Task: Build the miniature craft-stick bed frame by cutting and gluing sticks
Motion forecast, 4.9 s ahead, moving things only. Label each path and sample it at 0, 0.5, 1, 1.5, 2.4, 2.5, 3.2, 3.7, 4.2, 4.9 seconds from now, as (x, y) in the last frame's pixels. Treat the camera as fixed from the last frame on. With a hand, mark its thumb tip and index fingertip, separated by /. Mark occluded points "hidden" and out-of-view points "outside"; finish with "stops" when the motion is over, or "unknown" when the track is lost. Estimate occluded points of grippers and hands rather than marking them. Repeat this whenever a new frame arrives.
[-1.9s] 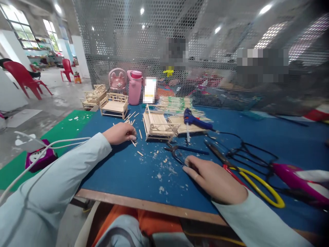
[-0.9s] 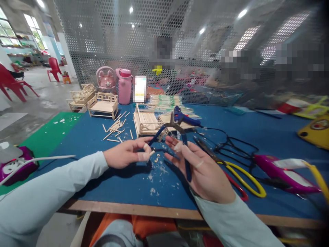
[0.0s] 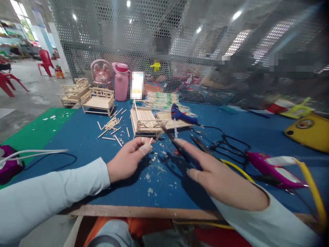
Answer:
blue-handled cutting pliers: (176, 144) (170, 157) (172, 157) (167, 163) (164, 163) (165, 164) (169, 156) hidden hidden (172, 153)
short wooden stick: (151, 141) (149, 144) (157, 148) (151, 153) hidden hidden hidden hidden (146, 134) (131, 174)
left hand: (153, 143)/(154, 147) (155, 149)/(150, 155) (159, 159)/(161, 158) (159, 156)/(149, 168) (161, 156)/(141, 169) (160, 154)/(142, 168) (159, 162)/(148, 175) (161, 160)/(144, 184) (141, 129)/(138, 138) (124, 120)/(138, 135)
right hand: (188, 170)/(168, 140) (187, 176)/(165, 148) (187, 174)/(165, 150) (182, 179)/(161, 155) (178, 174)/(163, 153) (177, 173)/(164, 152) (168, 163)/(177, 144) (157, 155)/(151, 156) (152, 139)/(150, 140) (141, 158)/(147, 164)

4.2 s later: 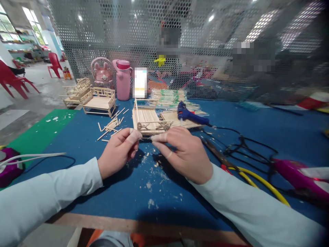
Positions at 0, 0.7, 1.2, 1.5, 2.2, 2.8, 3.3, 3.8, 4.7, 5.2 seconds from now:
red and yellow scissors: (226, 167) (226, 167) (226, 167) (226, 167) (226, 167) (226, 167) (230, 170) (213, 169) (167, 169) (166, 172)
short wooden stick: (146, 138) (129, 182) (136, 169) (139, 162) (147, 146) (150, 150) (153, 154) (151, 153) hidden hidden
left hand: (141, 132)/(138, 141) (123, 122)/(138, 138) (121, 113)/(124, 134) (127, 121)/(129, 132) (147, 150)/(146, 152) (151, 144)/(148, 150) (158, 151)/(151, 165) (158, 151)/(152, 158) (150, 147)/(151, 158) (149, 149)/(152, 160)
right hand: (153, 143)/(151, 143) (140, 165)/(148, 171) (124, 183)/(125, 183) (131, 169)/(129, 172) (145, 144)/(150, 138) (164, 135)/(160, 132) (247, 187)/(238, 174) unknown

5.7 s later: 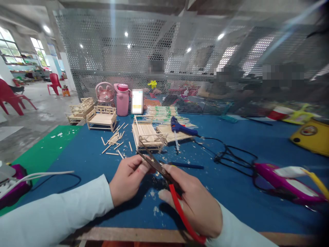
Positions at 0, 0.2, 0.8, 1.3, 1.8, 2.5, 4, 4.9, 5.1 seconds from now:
red and yellow scissors: (170, 180) (170, 180) (175, 184) (173, 182) (203, 179) (220, 175) stops
short wooden stick: hidden hidden hidden hidden (157, 168) (155, 164) (147, 140) (146, 144) (147, 154)
left hand: (152, 161)/(156, 170) (152, 161)/(157, 170) (153, 166)/(154, 177) (153, 166)/(158, 175) (156, 167)/(153, 179) (155, 163)/(148, 176) (139, 148)/(133, 136) (144, 153)/(143, 146) (150, 157)/(151, 154)
right hand: (158, 189)/(156, 171) (158, 188)/(157, 173) (168, 183)/(164, 182) (163, 189)/(162, 177) (192, 186)/(196, 175) (172, 171)/(165, 166) (151, 138)/(152, 142) (150, 147)/(151, 150) (147, 155)/(149, 158)

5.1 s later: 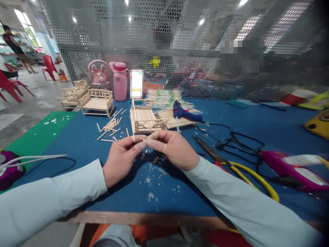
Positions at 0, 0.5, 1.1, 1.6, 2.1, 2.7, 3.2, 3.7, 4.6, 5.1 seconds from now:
red and yellow scissors: (222, 163) (222, 163) (222, 163) (219, 161) (217, 159) (201, 140) (176, 135) (187, 133) (165, 149) (166, 150)
short wooden stick: (144, 140) hidden hidden (151, 148) (151, 149) (160, 147) (159, 150) (159, 133) (151, 132) (152, 133)
left hand: (148, 143)/(150, 140) (143, 141)/(143, 149) (157, 148)/(149, 157) (158, 150)/(151, 157) (156, 151)/(151, 153) (159, 149)/(158, 156) (165, 150)/(159, 162) (163, 137)/(161, 147) (151, 132)/(149, 149) (152, 132)/(149, 151)
right hand: (144, 142)/(147, 145) (170, 162)/(189, 170) (233, 176)/(226, 155) (176, 173)/(180, 173) (216, 161)/(220, 159) (182, 152)/(186, 138) (160, 149)/(165, 135) (170, 141)/(169, 129) (169, 165)/(148, 144) (171, 173)/(147, 143)

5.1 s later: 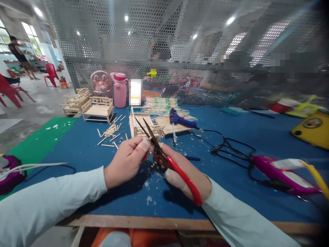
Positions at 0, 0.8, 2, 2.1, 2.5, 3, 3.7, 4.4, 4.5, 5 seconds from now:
red and yellow scissors: (161, 154) (177, 141) (165, 149) (161, 150) (161, 152) (162, 152) (170, 147) (164, 153) stops
short wooden stick: (150, 139) (158, 153) (153, 136) (150, 134) (152, 137) (152, 138) (154, 138) (153, 140) stops
left hand: (150, 138)/(147, 155) (158, 155)/(146, 166) (150, 139)/(149, 150) (150, 137)/(148, 148) (152, 139)/(149, 153) (152, 140)/(150, 153) (151, 140)/(144, 154) (154, 142)/(149, 155) (153, 142)/(148, 155) (153, 143)/(143, 156)
right hand: (166, 175)/(145, 148) (160, 151)/(163, 138) (162, 161)/(152, 143) (161, 167)/(148, 146) (163, 169)/(147, 147) (165, 174)/(147, 145) (171, 160)/(154, 148) (173, 176)/(148, 149) (172, 172)/(148, 149) (166, 163)/(153, 160)

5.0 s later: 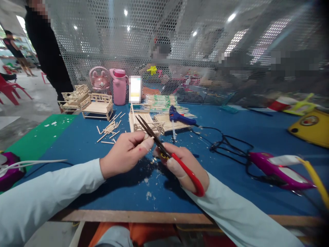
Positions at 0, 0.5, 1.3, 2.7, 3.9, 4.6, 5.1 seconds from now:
red and yellow scissors: (164, 150) (163, 151) (163, 151) (213, 164) (209, 158) stops
blue hot glue gun: (178, 117) (178, 117) (178, 117) (178, 117) (205, 110) (174, 132) (173, 131)
short wooden stick: (152, 138) (151, 136) (153, 136) (150, 163) (134, 138) (138, 143) (138, 143)
left hand: (153, 139)/(143, 153) (152, 138)/(149, 152) (154, 138)/(149, 154) (148, 165)/(135, 170) (134, 140)/(131, 151) (138, 144)/(136, 152) (138, 144)/(136, 152)
right hand: (166, 159)/(153, 157) (169, 169)/(146, 146) (174, 171)/(145, 143) (223, 172)/(215, 164) (202, 107)/(192, 119) (171, 133)/(170, 142) (171, 132)/(171, 142)

